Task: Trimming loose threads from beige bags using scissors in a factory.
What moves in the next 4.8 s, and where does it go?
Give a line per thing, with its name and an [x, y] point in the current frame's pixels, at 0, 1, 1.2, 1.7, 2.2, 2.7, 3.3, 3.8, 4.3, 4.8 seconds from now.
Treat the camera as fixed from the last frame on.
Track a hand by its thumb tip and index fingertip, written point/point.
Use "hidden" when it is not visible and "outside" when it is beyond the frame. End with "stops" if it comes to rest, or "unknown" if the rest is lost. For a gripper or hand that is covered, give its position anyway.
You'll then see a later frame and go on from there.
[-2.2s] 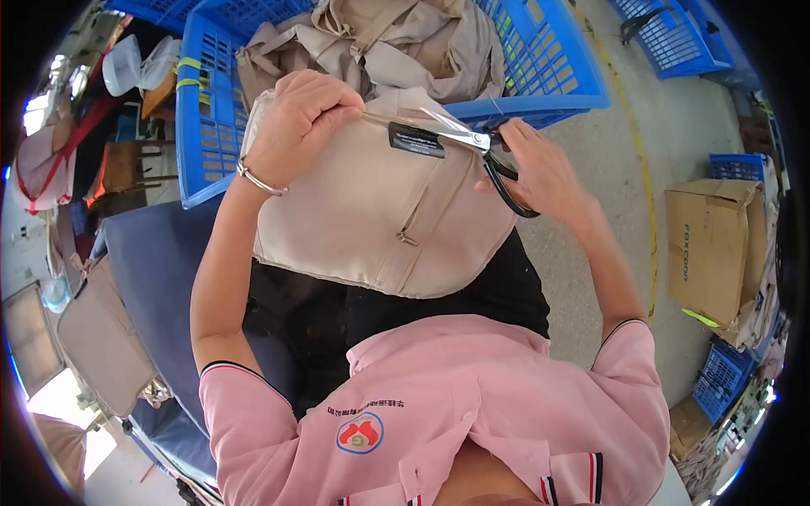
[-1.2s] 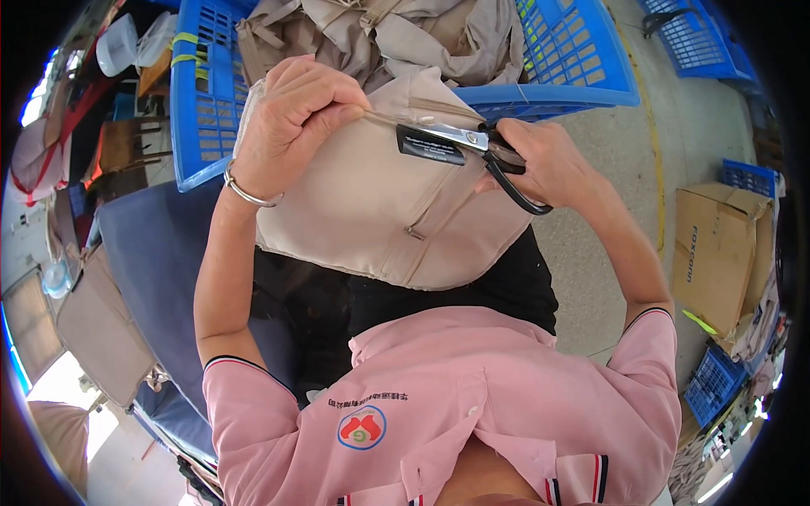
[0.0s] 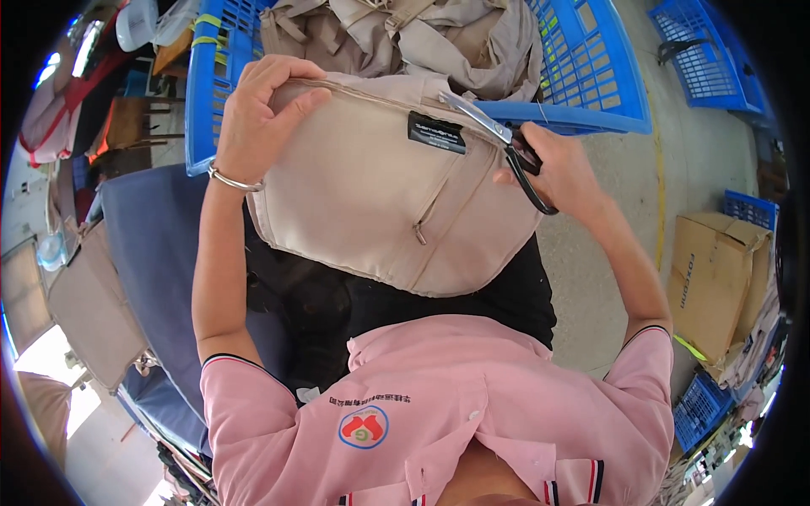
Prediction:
black-handled scissors: [509, 138] [536, 132] [538, 126] [517, 172] [512, 167] [541, 177] [576, 187] [561, 184] [558, 174] [519, 184]
beige backpack: [395, 187] [382, 177] [321, 198] [85, 337] [106, 332] stops
beige backpack: [456, 40] [456, 40] [456, 40] [456, 40] [456, 40] [456, 40] [456, 40] [511, 37] [322, 14] [401, 154]
left hand: [321, 93]/[317, 79] [331, 247]/[321, 230] [287, 249]/[286, 230] [107, 385]/[108, 409] [131, 285]/[111, 294] [118, 300]/[104, 309] [376, 42]/[393, 7] [423, 66]/[423, 56] unknown
right hand: [492, 182]/[529, 151] [508, 138]/[526, 130] [522, 142]/[520, 146] [501, 181]/[501, 191] [502, 177]/[508, 184] [518, 181]/[526, 189] [550, 184]/[559, 191] [537, 185]/[553, 195] [538, 178]/[539, 185] [493, 202]/[485, 201]

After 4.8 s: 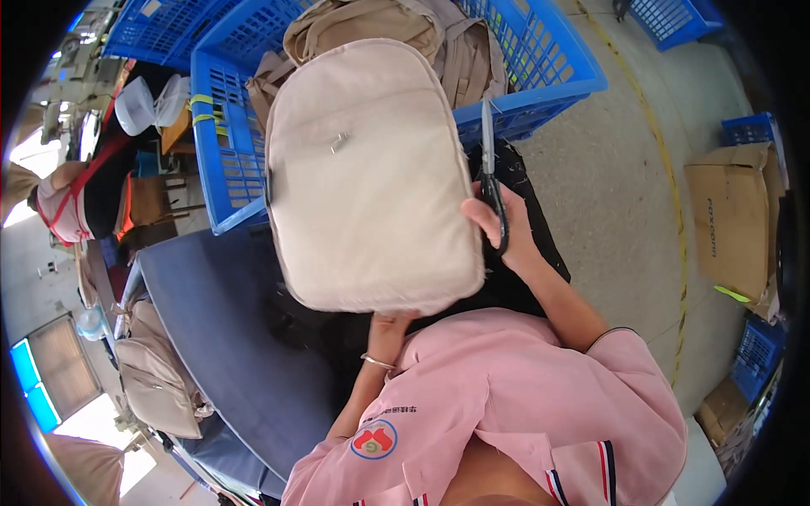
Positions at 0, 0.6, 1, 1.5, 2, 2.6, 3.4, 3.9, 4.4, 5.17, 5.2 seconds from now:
black-handled scissors: [489, 177] [508, 175] [522, 226] [498, 212] [512, 204] [566, 188] [489, 163] [469, 162] [461, 149] [493, 163] [494, 164]
beige backpack: [373, 180] [403, 206] [409, 207] [408, 209] [403, 206] [337, 215] [386, 225] [382, 216] [376, 213] [355, 221] [356, 221]
left hand: [411, 310]/[415, 303] [310, 258]/[304, 244] [329, 272]/[331, 258] [335, 277]/[335, 263] [324, 295]/[325, 286] [180, 391]/[173, 367] [325, 142]/[330, 136] [326, 141]/[332, 136] [328, 133]/[334, 126] [288, 162]/[270, 148] [290, 151]/[275, 138]
right hand: [467, 199]/[466, 202] [491, 201]/[499, 193] [502, 257]/[527, 241] [480, 244]/[516, 237] [489, 226]/[512, 236] [552, 193]/[540, 198] [490, 197]/[509, 154] [469, 198]/[495, 160] [461, 185]/[482, 153] [483, 189]/[506, 181] [485, 190]/[509, 181]

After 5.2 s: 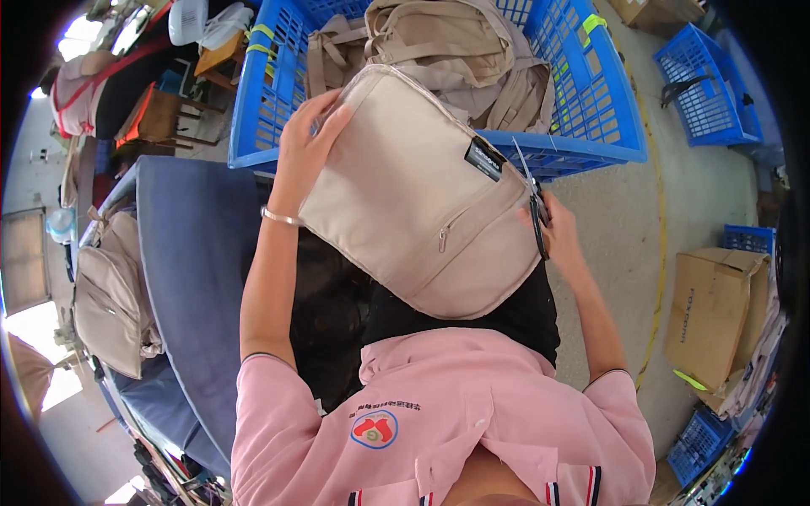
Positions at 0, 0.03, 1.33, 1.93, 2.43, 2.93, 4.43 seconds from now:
black-handled scissors: [534, 194] [535, 195] [558, 125] [584, 137] [598, 140] [603, 141] [526, 226]
beige backpack: [418, 196] [420, 196] [466, 202] [464, 210] [470, 216] [468, 212] [113, 299]
left hand: [353, 117]/[336, 98] [361, 107]/[346, 90] [491, 116]/[499, 90] [508, 134]/[520, 102] [526, 151]/[543, 116] [535, 159]/[548, 124] [111, 251]/[108, 254]
right hand: [519, 214]/[539, 214] [520, 215]/[541, 214] [547, 169]/[589, 141] [575, 187]/[615, 154] [591, 195]/[631, 148] [601, 192]/[640, 151] [520, 249]/[546, 237]

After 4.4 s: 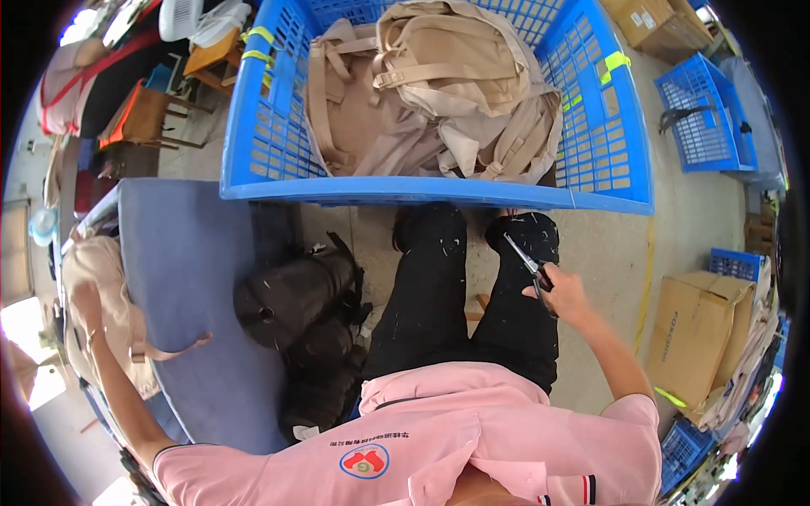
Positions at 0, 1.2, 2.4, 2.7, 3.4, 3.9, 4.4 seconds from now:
black-handled scissors: [535, 271] [556, 259] [536, 308] [554, 293] [555, 263] [527, 274] [523, 276]
beige backpack: [453, 66] [411, 98] [433, 253] [444, 265] [435, 255] stops
left hand: [104, 263]/[101, 266] [239, 110]/[238, 67] [493, 178]/[507, 167] [516, 183]/[512, 175] [509, 191]/[507, 181] [512, 193]/[509, 186] [510, 194]/[509, 189]
right hand: [528, 294]/[553, 283] [534, 271]/[550, 274] [522, 330]/[534, 319] [534, 304]/[552, 298] [526, 279]/[542, 275] [501, 300]/[538, 289] [500, 297]/[533, 293]

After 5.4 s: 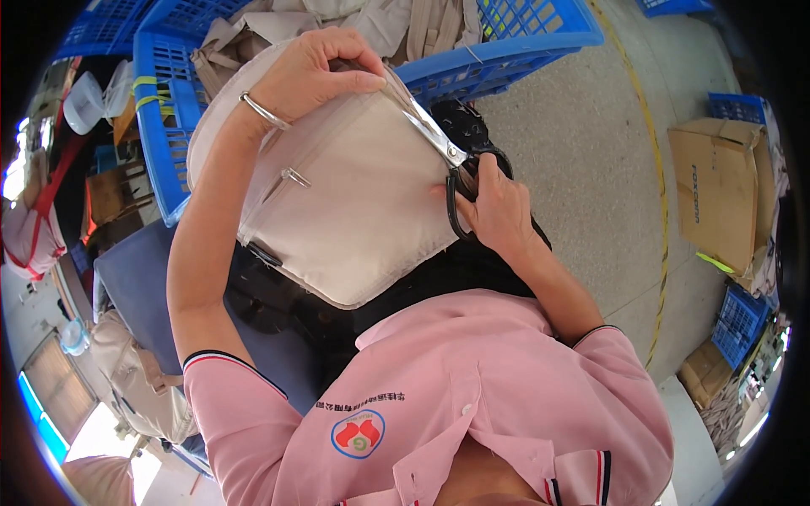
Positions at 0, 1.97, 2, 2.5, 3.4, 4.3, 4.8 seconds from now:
black-handled scissors: [457, 158] [450, 98] [453, 99] [553, 102] [432, 142] [465, 135] [478, 132]
beige backpack: [344, 183] [324, 172] [314, 175] [191, 248] [325, 182] [290, 193] [85, 365]
left hand: [376, 84]/[378, 78] [271, 279]/[271, 273] [253, 285]/[253, 280] [88, 346]/[79, 338] [257, 87]/[264, 80] [219, 110]/[218, 106] [117, 452]/[117, 454]
right hand: [437, 194]/[481, 178] [425, 132]/[458, 134] [432, 127]/[454, 139] [536, 114]/[524, 125] [421, 191]/[465, 157] [455, 183]/[479, 149] [470, 158]/[484, 162]

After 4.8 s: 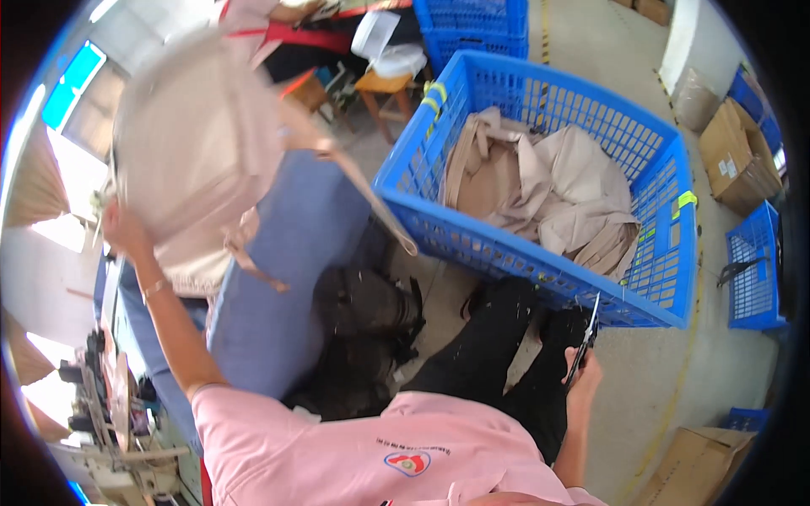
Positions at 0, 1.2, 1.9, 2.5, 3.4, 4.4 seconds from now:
black-handled scissors: [589, 339] [600, 342] [596, 343] [623, 371] [597, 371] [598, 373]
beige backpack: [196, 139] [200, 199] stops
beige backpack: [526, 157] [526, 157] [528, 176] [606, 280] [582, 321] [612, 342]
left hand: [128, 196]/[124, 196] [452, 151]/[452, 140] [520, 204]/[511, 198] [455, 203]/[468, 195] [619, 303]/[623, 298] [611, 287]/[612, 280]
right hand: [573, 349]/[575, 359] [580, 345]/[595, 353] [579, 343]/[594, 352] [616, 366]/[604, 363] [573, 376]/[584, 380] [580, 382]/[590, 385]

